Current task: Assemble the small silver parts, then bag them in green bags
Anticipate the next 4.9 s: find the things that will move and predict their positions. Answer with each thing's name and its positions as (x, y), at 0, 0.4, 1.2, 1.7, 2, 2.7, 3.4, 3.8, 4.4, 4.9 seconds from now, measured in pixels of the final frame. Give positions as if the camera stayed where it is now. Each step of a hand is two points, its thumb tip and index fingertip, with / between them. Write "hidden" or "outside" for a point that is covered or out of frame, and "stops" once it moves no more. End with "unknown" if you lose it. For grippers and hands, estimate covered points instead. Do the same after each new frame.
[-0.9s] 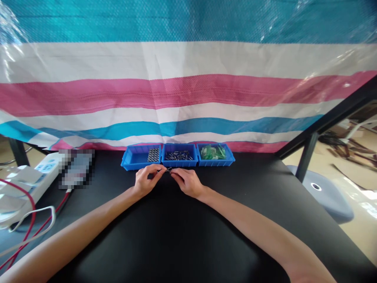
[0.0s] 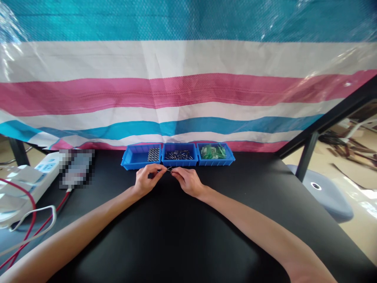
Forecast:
right hand: (173, 174)/(171, 174) (173, 174)/(171, 174) (174, 175)/(170, 174) (174, 175)/(170, 173) (174, 174)/(171, 173) (175, 172)/(170, 168) (174, 173)/(171, 171) (175, 172)/(173, 172) (181, 167)/(179, 167) (184, 162)/(181, 157)

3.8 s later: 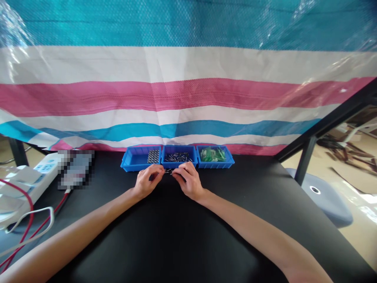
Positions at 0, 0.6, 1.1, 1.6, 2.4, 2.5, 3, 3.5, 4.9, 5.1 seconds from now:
right hand: (175, 174)/(172, 174) (181, 170)/(178, 169) (184, 165)/(181, 159) (180, 169)/(175, 168) (179, 170)/(176, 170) (179, 170)/(176, 170) (176, 173)/(171, 170) (174, 175)/(169, 172) (174, 174)/(172, 173) (175, 173)/(173, 174)

